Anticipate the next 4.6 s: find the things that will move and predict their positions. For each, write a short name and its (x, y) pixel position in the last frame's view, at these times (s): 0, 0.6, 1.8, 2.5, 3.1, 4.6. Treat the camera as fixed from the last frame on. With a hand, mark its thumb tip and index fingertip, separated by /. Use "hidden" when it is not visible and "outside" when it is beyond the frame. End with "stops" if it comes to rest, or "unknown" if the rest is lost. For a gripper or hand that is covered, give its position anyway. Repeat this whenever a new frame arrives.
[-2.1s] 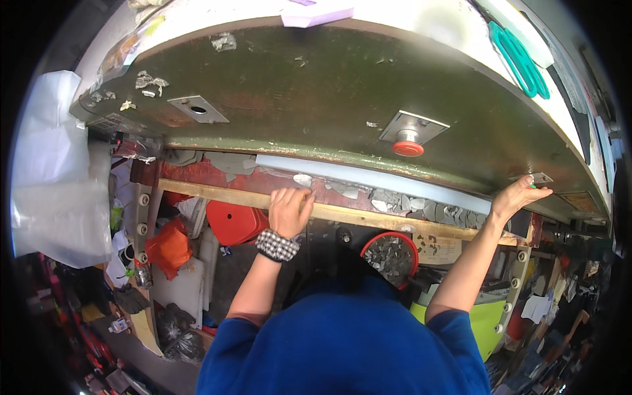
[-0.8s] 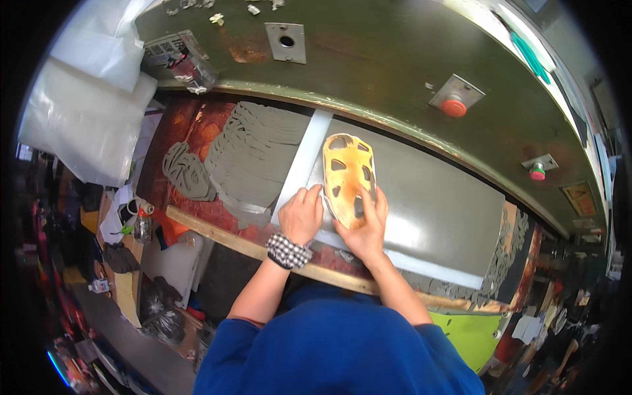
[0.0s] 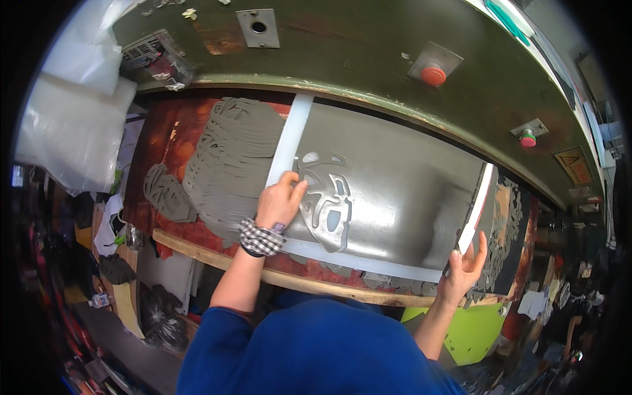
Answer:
yellow sole-shaped cutting die: (478, 209) (381, 164) (394, 129) (385, 177) (442, 209) (419, 155)
red sliding press table with wooden edge: (341, 202) (341, 202) (365, 167) (354, 197) (354, 197) (371, 186)
left hand: (303, 182)/(295, 181) (294, 205)/(296, 195) (331, 168)/(326, 171) (345, 194)/(348, 187) (374, 186)/(369, 182) (340, 196)/(345, 188)
right hand: (448, 250)/(476, 230) (368, 205)/(404, 168) (423, 204)/(425, 196) (373, 214)/(410, 185) (457, 242)/(454, 220) (504, 147)/(529, 157)

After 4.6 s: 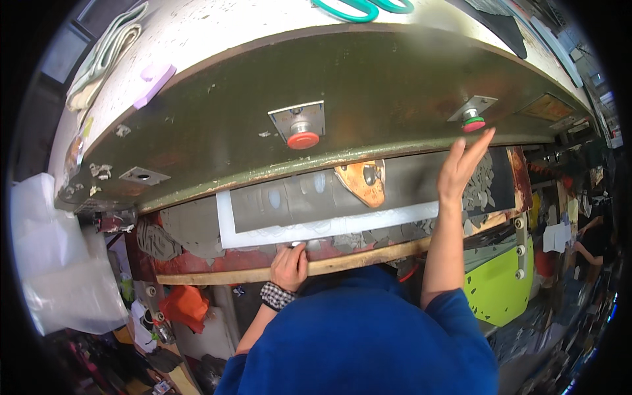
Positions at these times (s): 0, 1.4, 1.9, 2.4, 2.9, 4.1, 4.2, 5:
yellow sole-shaped cutting die: (362, 179) (368, 199) (381, 219) (461, 240) (436, 218) hidden hidden (404, 192)
grey perforated cut piece: hidden hidden hidden (352, 231) (362, 225) hidden hidden (358, 204)
left hand: (301, 254)/(302, 247) (313, 273)/(313, 269) (368, 219)/(374, 217) (324, 222)/(315, 208) (339, 219)/(339, 213) (318, 219)/(318, 215) (318, 220)/(318, 216) (359, 265)/(359, 257)
right hand: (448, 138)/(485, 130) (362, 238)/(389, 207) (390, 264)/(415, 231) (467, 269)/(457, 253) (429, 266)/(450, 241) (426, 171)/(458, 158) (415, 185)/(440, 170) (394, 230)/(422, 197)

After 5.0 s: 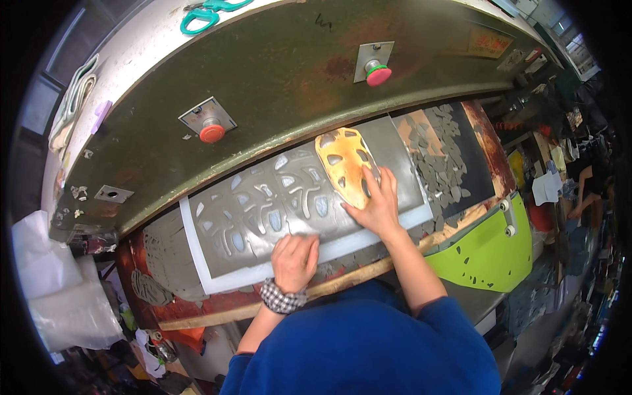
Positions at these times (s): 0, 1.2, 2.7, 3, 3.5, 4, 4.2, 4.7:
yellow sole-shaped cutting die: (348, 165) (413, 211) (415, 222) (415, 222) (415, 222) (415, 222) (415, 222) (429, 190)
grey perforated cut piece: (260, 207) (260, 207) (260, 207) (282, 257) (118, 247) (111, 308) (134, 310) hidden
grey perforated cut piece: (303, 186) (303, 186) (243, 165) hidden hidden hidden hidden hidden
left hand: (315, 245)/(313, 237) (350, 250)/(353, 246) (237, 237)/(248, 209) (303, 301)/(313, 282) (88, 277)/(89, 259) (98, 317)/(94, 309) (156, 313)/(147, 305) (249, 326)/(245, 320)
right hand: (347, 205)/(365, 165) (406, 243)/(421, 220) (369, 261)/(367, 245) (353, 271)/(357, 252) (313, 290)/(307, 268) (352, 268)/(368, 229) (346, 260)/(360, 223) (442, 208)/(453, 193)

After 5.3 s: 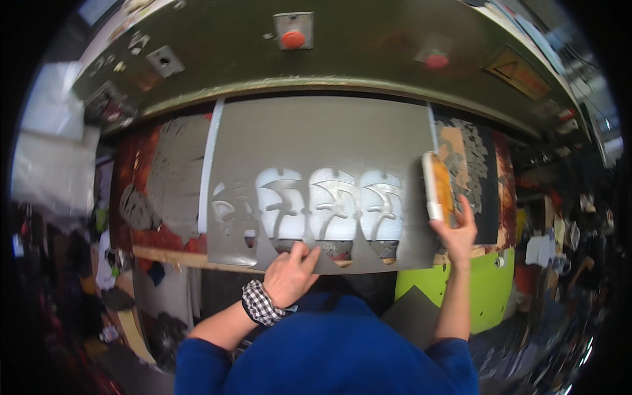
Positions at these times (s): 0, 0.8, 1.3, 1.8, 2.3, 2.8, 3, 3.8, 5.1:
yellow sole-shaped cutting die: (437, 190) (356, 173) (257, 154) (266, 121) (266, 121) (266, 121) (266, 121) (299, 151) hidden
large grey material sheet: (324, 180) (308, 176) (299, 166) (307, 130) (339, 149) (300, 153) (302, 173) (319, 165) (315, 128)
red sliding press table with wooden edge: (321, 183) (321, 183) (321, 183) (307, 180) (294, 174) (269, 150) (255, 162) (270, 178) (306, 149)
left hand: (314, 276)/(317, 249) (242, 189)/(231, 170) (233, 181)/(223, 158) (222, 155)/(219, 161) (235, 145)/(233, 153) (245, 168)/(244, 176) (232, 163)/(231, 167) (245, 176)/(242, 184) (221, 143)/(220, 154)
right hand: (434, 224)/(456, 198) (369, 220)/(373, 182) (260, 192)/(273, 145) (440, 68)/(482, 84) (449, 137)/(463, 135) (439, 130)/(447, 130) (312, 137)/(315, 115) (301, 184)/(323, 146) (422, 79)/(468, 88)

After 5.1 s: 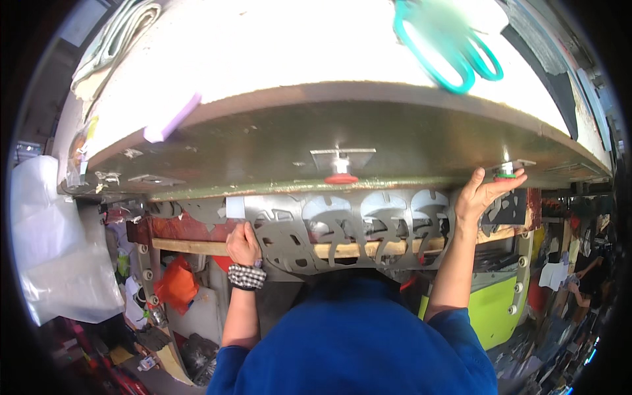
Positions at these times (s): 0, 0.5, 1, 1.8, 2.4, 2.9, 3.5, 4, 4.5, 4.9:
yellow sole-shaped cutting die: hidden (341, 182) (339, 208) (475, 278) (385, 227) (382, 199) (382, 199) (382, 199) (406, 235) (431, 248)
large grey material sheet: (355, 225) (363, 237) (363, 277) (363, 277) (363, 277) (354, 227) (355, 217) (355, 229) (363, 246) (363, 246)
red sliding press table with wooden edge: (341, 225) (348, 228) (340, 260) (340, 260) (340, 260) (343, 227) (343, 215) (347, 221) (349, 233) (349, 233)
grey perforated cut piece: hidden hidden hidden (339, 246) (327, 214) stops
left hand: (247, 222)/(248, 231) (245, 233)/(247, 242) (243, 275)/(238, 269) (316, 251)/(308, 252) (267, 258)/(261, 240) (242, 246)/(244, 251) (240, 214)/(240, 224) (239, 263)/(243, 269) (348, 264)/(349, 255) (369, 250)/(363, 252)
right hand: (477, 167)/(521, 179) (474, 227)/(471, 234) (330, 262)/(349, 233) (471, 321)/(465, 287) (380, 277)/(410, 253) (492, 176)/(524, 180) (470, 209)/(476, 210) (434, 238)/(458, 224) (399, 282)/(427, 253) (440, 289)/(442, 263)

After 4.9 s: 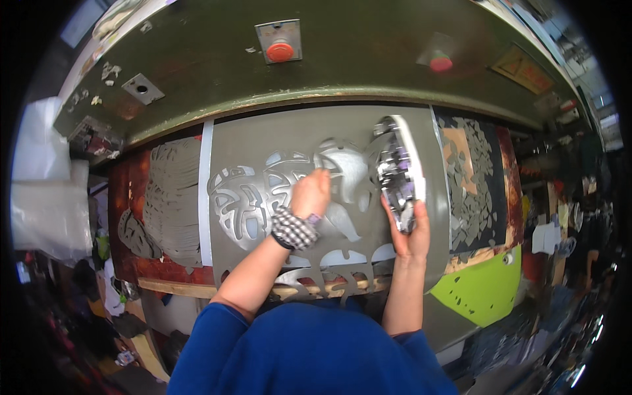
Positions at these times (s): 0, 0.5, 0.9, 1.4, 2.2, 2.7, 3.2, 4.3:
yellow sole-shaped cutting die: (398, 172) (478, 247) (396, 171) (389, 129) (389, 129) (389, 129) (400, 168) (501, 208)
large grey material sheet: (331, 202) (331, 202) (331, 202) (312, 180) (311, 153) (315, 171) (330, 192) (330, 192)
red sliding press table with wooden edge: (321, 202) (321, 202) (321, 202) (317, 196) (334, 154) (331, 168) (312, 194) (312, 194)
grey perforated cut piece: (346, 183) (335, 190) (342, 177) hidden hidden hidden (238, 168) hidden
left hand: (330, 169)/(326, 179) (312, 177)/(299, 152) (326, 178)/(316, 180) (189, 197)/(192, 212) (189, 158)/(188, 164) (181, 196)/(182, 199) (211, 180)/(217, 175) (240, 102)/(253, 116)
right hand: (416, 206)/(413, 185) (476, 277)/(474, 251) (387, 213)/(415, 184) (416, 132)/(439, 124) (418, 133)/(431, 133) (427, 184)/(438, 184) (384, 203)/(412, 178) (485, 222)/(503, 223)

